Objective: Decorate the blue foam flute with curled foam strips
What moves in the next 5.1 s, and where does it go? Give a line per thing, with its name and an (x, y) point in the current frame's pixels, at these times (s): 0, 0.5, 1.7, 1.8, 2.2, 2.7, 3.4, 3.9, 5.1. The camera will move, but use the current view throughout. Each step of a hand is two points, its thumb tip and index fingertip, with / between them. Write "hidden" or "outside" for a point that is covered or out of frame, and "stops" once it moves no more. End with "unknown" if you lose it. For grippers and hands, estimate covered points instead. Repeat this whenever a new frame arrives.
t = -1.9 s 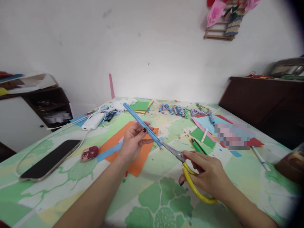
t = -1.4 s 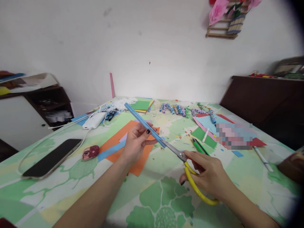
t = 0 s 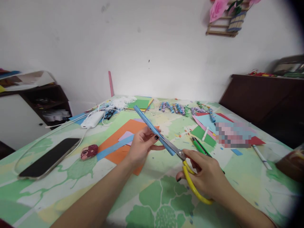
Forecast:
blue foam flute with dark holes: (154, 130) (155, 131) (157, 132) (157, 132) (155, 131) (147, 133) (178, 158) (166, 143) (163, 139)
scissors with yellow and red handles: (185, 161) (185, 160) (184, 165) (184, 164) (184, 164) (187, 161) (194, 159) (191, 158) (192, 157)
left hand: (162, 136)/(160, 131) (163, 137)/(161, 133) (165, 139)/(161, 137) (165, 139)/(161, 137) (165, 138)/(161, 135) (162, 137)/(161, 135) (167, 143)/(164, 133) (168, 144)/(165, 140) (164, 139)/(161, 136)
right hand: (179, 170)/(180, 155) (179, 170)/(181, 156) (179, 170)/(179, 162) (177, 171)/(179, 161) (176, 174)/(183, 169) (177, 171)/(182, 164) (179, 168)/(181, 158) (183, 165)/(186, 154) (182, 164)/(187, 153)

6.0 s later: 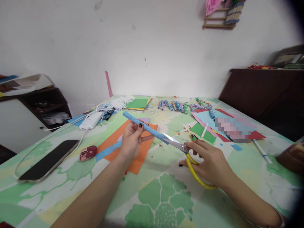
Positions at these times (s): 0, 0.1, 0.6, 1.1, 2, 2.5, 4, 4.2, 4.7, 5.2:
blue foam flute with dark holes: (146, 128) (146, 128) (145, 127) (145, 128) (144, 127) (146, 128) (168, 148) (157, 134) (148, 128) (148, 132)
scissors with yellow and red handles: (188, 153) (188, 153) (187, 152) (187, 154) (187, 154) (187, 154) (176, 147) (187, 145) (187, 149) (186, 152)
left hand: (146, 123)/(143, 124) (146, 123)/(143, 123) (145, 123)/(142, 123) (145, 123)/(142, 124) (144, 124)/(141, 123) (147, 124)/(144, 123) (166, 138)/(165, 139) (151, 126)/(151, 127) (142, 121)/(143, 122) (142, 121)/(143, 122)
right hand: (181, 161)/(185, 148) (181, 162)/(185, 147) (181, 161)/(184, 147) (181, 162)/(184, 147) (181, 161)/(184, 148) (180, 161)/(184, 148) (170, 155)/(167, 145) (177, 154)/(181, 145) (182, 159)/(184, 153) (180, 163)/(183, 155)

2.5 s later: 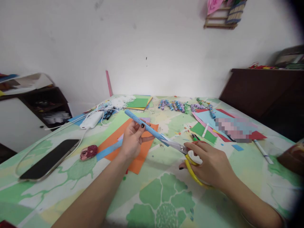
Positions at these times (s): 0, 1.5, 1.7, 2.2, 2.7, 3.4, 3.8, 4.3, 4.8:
blue foam flute with dark holes: (147, 128) (170, 148) (158, 134) (149, 128) (149, 131) (157, 137) (156, 137) (157, 136) (159, 138)
scissors with yellow and red handles: (188, 154) (177, 147) (188, 145) (188, 149) (187, 152) (186, 156) stops
left hand: (148, 124)/(145, 123) (167, 138)/(166, 139) (152, 126)/(152, 127) (143, 121)/(144, 122) (143, 121)/(145, 122) (148, 124)/(151, 125) (147, 123)/(149, 123) (149, 125)/(151, 125) (150, 125)/(152, 125)
right hand: (181, 161)/(185, 148) (171, 155)/(169, 145) (178, 154)/(182, 145) (183, 159)/(185, 153) (181, 163)/(184, 155) (177, 168)/(181, 158) (176, 162)/(182, 155) (174, 170)/(183, 161) (175, 167)/(183, 161)

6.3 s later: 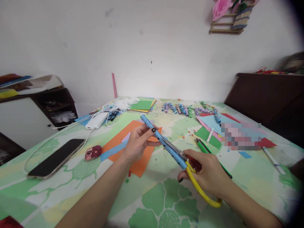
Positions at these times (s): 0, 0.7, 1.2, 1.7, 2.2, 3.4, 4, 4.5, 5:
blue foam flute with dark holes: (163, 142) (164, 141) (153, 134) (166, 140) (168, 140) (184, 148) (184, 153) (185, 153) (173, 141)
scissors with yellow and red handles: (188, 162) (188, 162) (187, 154) (185, 154) (184, 149) (188, 151) stops
left hand: (157, 129)/(158, 129) (156, 129)/(158, 129) (151, 126)/(150, 127) (169, 147)/(167, 148) (171, 148)/(168, 149) (184, 167)/(183, 170) (180, 170)/(182, 169) (180, 172)/(183, 166) (174, 157)/(171, 155)
right hand: (178, 174)/(185, 165) (177, 169)/(184, 163) (183, 159)/(184, 152) (188, 159)/(187, 150) (188, 145)/(181, 142) (188, 124)/(183, 126) (190, 124)/(185, 127) (189, 127)/(187, 127) (201, 130)/(199, 130)

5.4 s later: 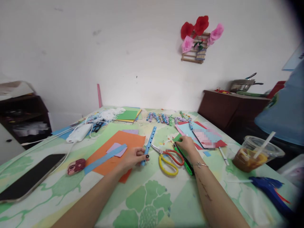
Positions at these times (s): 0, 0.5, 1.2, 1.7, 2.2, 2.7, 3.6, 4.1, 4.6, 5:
blue foam flute with dark holes: (149, 145) (144, 144) (139, 149) stops
green foam sheet: (181, 141) (179, 140) (158, 140) (153, 159) stops
left hand: (151, 157)/(148, 155) (147, 152)/(144, 154) (140, 151)/(137, 151) (148, 153)/(144, 154) (155, 161)/(156, 160) (153, 163)/(157, 161) (150, 158)/(152, 158) (136, 139)/(132, 145) (152, 158)/(149, 157) (153, 156)/(155, 155)
right hand: (177, 142)/(179, 140) (177, 141)/(178, 138) (166, 142)/(162, 141) (149, 166)/(148, 170) (153, 158)/(154, 162) (156, 161)/(156, 162) (168, 154)/(167, 154) (170, 143)/(174, 152) (158, 156)/(156, 156) (157, 157)/(155, 158)

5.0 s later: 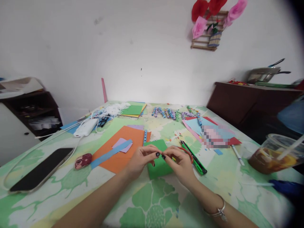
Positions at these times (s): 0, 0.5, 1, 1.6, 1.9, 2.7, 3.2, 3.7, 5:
green foam sheet: (159, 160) (159, 160) (159, 160) (159, 160) (159, 160) (159, 160) (160, 158) (161, 159) (172, 143)
left hand: (160, 154)/(162, 154) (161, 158)/(165, 156) (160, 158)/(166, 158) (161, 161)/(168, 160) (162, 160)/(168, 160) (127, 129)/(125, 131) (125, 136)/(125, 134) (118, 136)/(123, 132) (122, 140)/(122, 143)
right hand: (164, 155)/(162, 156) (164, 156)/(164, 156) (165, 157)/(164, 157) (167, 159)/(169, 162) (168, 160)/(170, 162) (185, 146)/(189, 152) (170, 153)/(167, 148) (168, 153)/(167, 146) (177, 153)/(170, 144)

